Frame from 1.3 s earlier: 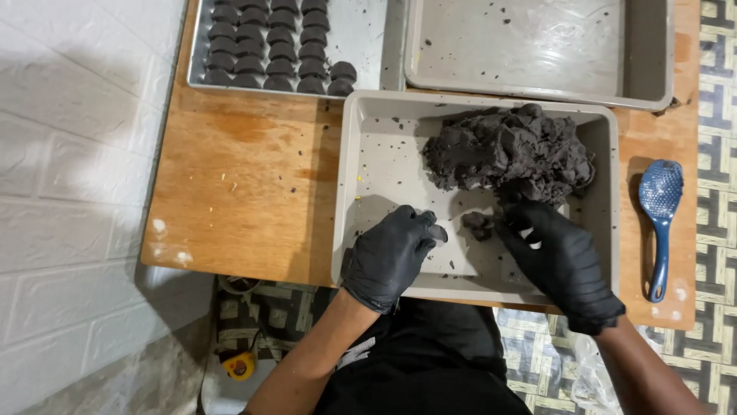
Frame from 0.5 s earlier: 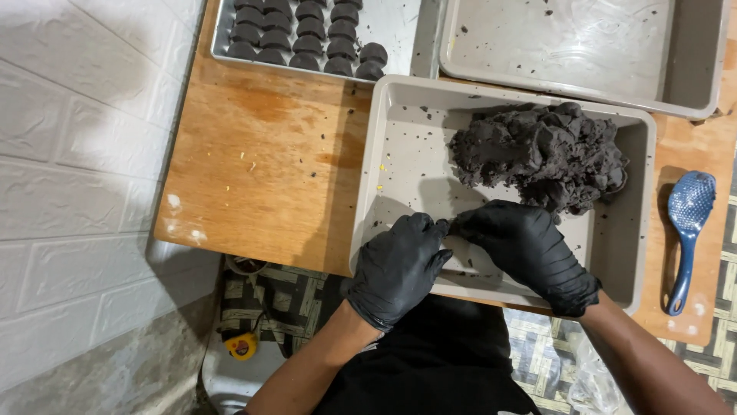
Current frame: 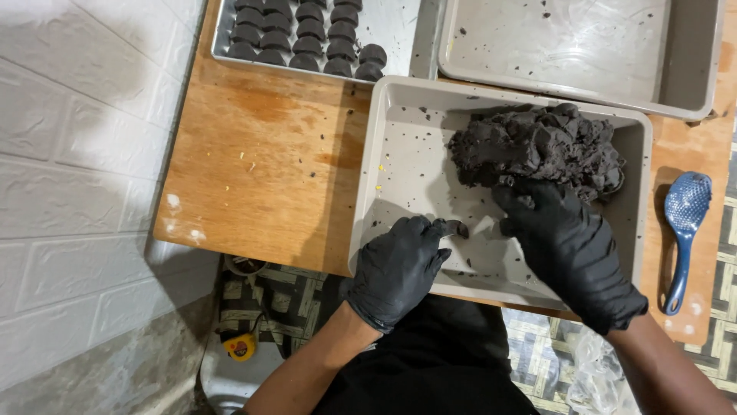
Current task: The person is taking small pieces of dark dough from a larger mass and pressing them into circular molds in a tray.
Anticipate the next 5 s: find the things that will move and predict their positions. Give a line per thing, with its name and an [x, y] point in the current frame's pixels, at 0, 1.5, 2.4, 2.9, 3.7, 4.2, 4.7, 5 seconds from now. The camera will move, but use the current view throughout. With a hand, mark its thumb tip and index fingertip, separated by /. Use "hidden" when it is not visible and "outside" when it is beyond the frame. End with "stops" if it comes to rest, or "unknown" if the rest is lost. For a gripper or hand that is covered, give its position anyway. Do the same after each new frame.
left hand: [445, 253]/[452, 220] [468, 286]/[446, 230] [471, 279]/[449, 234] [446, 250]/[440, 217] [458, 245]/[448, 231] stops
right hand: [522, 223]/[498, 211] [475, 254]/[460, 217] [482, 253]/[469, 210] [478, 254]/[471, 208] [464, 246]/[468, 238] stops

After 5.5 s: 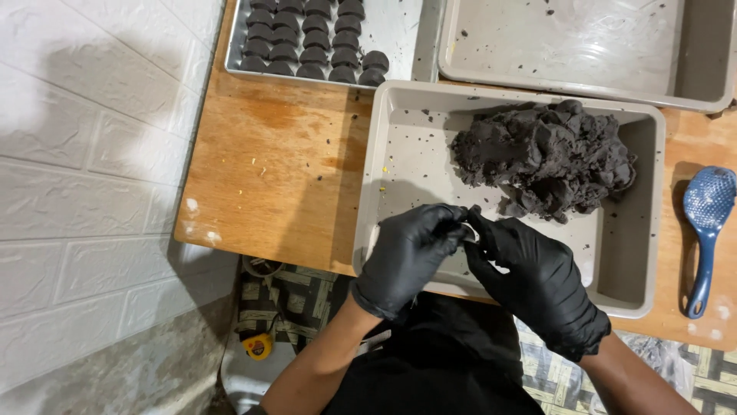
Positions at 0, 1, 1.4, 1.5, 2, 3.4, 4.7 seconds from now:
crescent metal cutter: [465, 229] [368, 202] [323, 191] [310, 185] [299, 167] [451, 212] [455, 212]
small dark dough piece: [470, 224] [446, 223] [449, 213] [438, 173] [366, 27] [380, 39] [380, 39]
small dark dough piece: hidden hidden hidden hidden hidden [512, 225] [472, 209]
left hand: [467, 233]/[466, 216] [360, 196]/[358, 182] [316, 193]/[313, 178] [302, 191]/[297, 174] [292, 174]/[291, 157] [441, 206]/[448, 195] [453, 230]/[451, 198]
right hand: [473, 244]/[468, 218] [456, 245]/[440, 220] [449, 228]/[442, 208] [444, 191]/[422, 160] [362, 24]/[357, 26] [519, 247]/[516, 202] [475, 223]/[469, 191]

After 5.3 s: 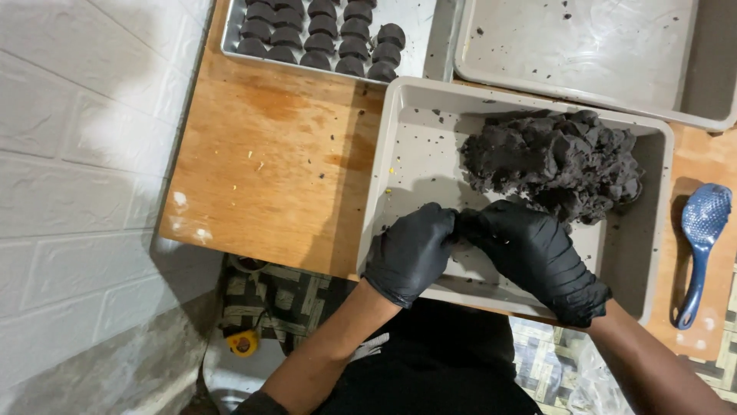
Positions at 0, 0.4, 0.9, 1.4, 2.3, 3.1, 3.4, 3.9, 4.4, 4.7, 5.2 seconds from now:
crescent metal cutter: [457, 228] [462, 229] [471, 232] [460, 226] [457, 234] [471, 237] [469, 242] [461, 242] [459, 244] [452, 244] [460, 243]
small dark dough piece: [464, 225] [467, 227] [475, 231] [465, 225] [461, 230] [473, 234] [471, 238] [464, 238] [464, 242] [456, 242] [464, 242]
left hand: [455, 234]/[449, 235] [456, 240]/[453, 228] [476, 273]/[462, 227] [462, 250]/[454, 226] [481, 281]/[448, 229] [491, 304]/[448, 241] [483, 311]/[454, 244] [486, 311]/[442, 245] [484, 313]/[447, 250] stops
right hand: [464, 232]/[465, 227] [481, 230]/[475, 212] [485, 257]/[478, 235] [462, 244]/[468, 218] [461, 226]/[459, 208] [488, 259]/[480, 243] [485, 263]/[478, 249] [473, 255]/[460, 231] [464, 260]/[457, 210] [450, 242]/[458, 246] [480, 249]/[464, 219]

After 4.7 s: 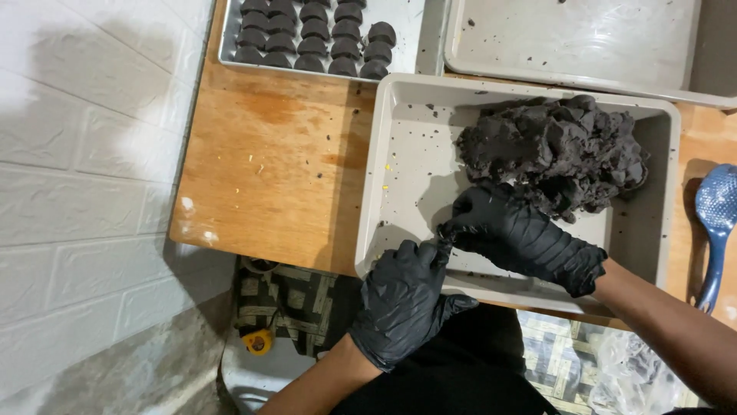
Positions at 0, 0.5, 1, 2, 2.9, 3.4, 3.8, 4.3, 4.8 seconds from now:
crescent metal cutter: [448, 235] [454, 233] [458, 239] [468, 231] [465, 239] [469, 233] stops
small dark dough piece: [451, 233] [458, 232] [461, 238] [473, 230] [469, 238] [472, 232] stops
left hand: [476, 302]/[445, 235] [473, 303]/[442, 237] [490, 305]/[441, 231] [483, 305]/[463, 229] [481, 309]/[451, 246] [455, 259]/[439, 218] [465, 244]/[458, 225] [471, 239]/[463, 235] [477, 246]/[462, 234]
right hand: [446, 233]/[453, 236] [476, 239]/[456, 210] [475, 246]/[454, 217] [494, 245]/[480, 222] [471, 249]/[448, 218] [472, 252]/[463, 202] [478, 246]/[476, 231] stops

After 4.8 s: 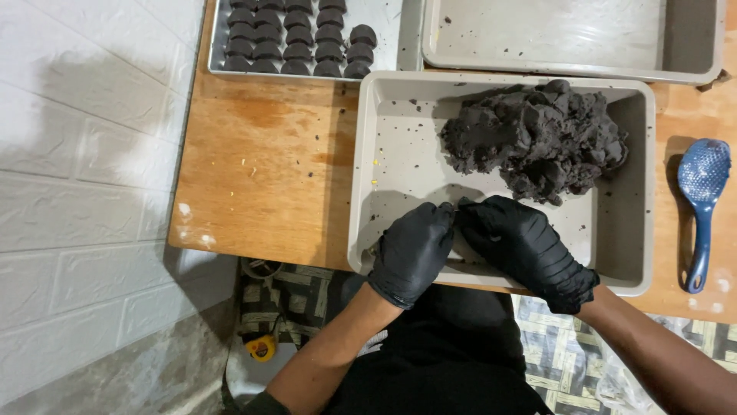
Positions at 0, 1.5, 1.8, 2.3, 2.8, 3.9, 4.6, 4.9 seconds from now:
crescent metal cutter: [455, 214] [400, 196] [380, 196] [355, 185] [363, 188] [351, 221] [437, 215] [438, 217]
small dark dough piece: [457, 214] [437, 210] [439, 210] [441, 196] [387, 13] [392, 71] stops
left hand: [462, 232]/[449, 223] [396, 195]/[387, 178] [375, 195]/[368, 178] [348, 181]/[341, 165] [357, 189]/[359, 174] [343, 221]/[338, 203] [428, 208]/[435, 189] [434, 209]/[434, 200]
right hand: [463, 232]/[465, 217] [459, 226]/[434, 210] [458, 225]/[436, 215] [439, 212]/[430, 199] [378, 17]/[376, 5] [384, 36]/[375, 29] [550, 221]/[542, 190] [503, 207]/[495, 179]

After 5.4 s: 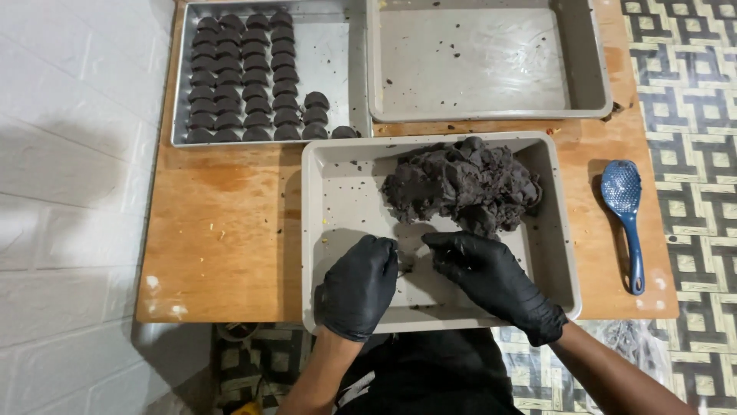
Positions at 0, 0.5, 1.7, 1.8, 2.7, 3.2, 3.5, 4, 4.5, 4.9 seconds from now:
small dark dough piece: hidden hidden hidden hidden [411, 246] [397, 251] [395, 247] [400, 254] [394, 256] [393, 255]
left hand: [398, 258]/[392, 250] [392, 253]/[390, 261] [404, 264]/[397, 243] [400, 263]/[394, 243] [394, 264]/[384, 244] [410, 266]/[395, 251] [402, 262]/[394, 238] [397, 272]/[377, 251] [401, 286]/[384, 267] [396, 274]/[380, 258]
right hand: [431, 265]/[426, 240] [441, 284]/[433, 236] [504, 260]/[502, 233] [521, 251]/[523, 230] [417, 249]/[409, 234] [399, 257]/[389, 252] [391, 253]/[386, 241] [404, 251]/[395, 238] [395, 262]/[391, 262] [401, 259]/[392, 239]

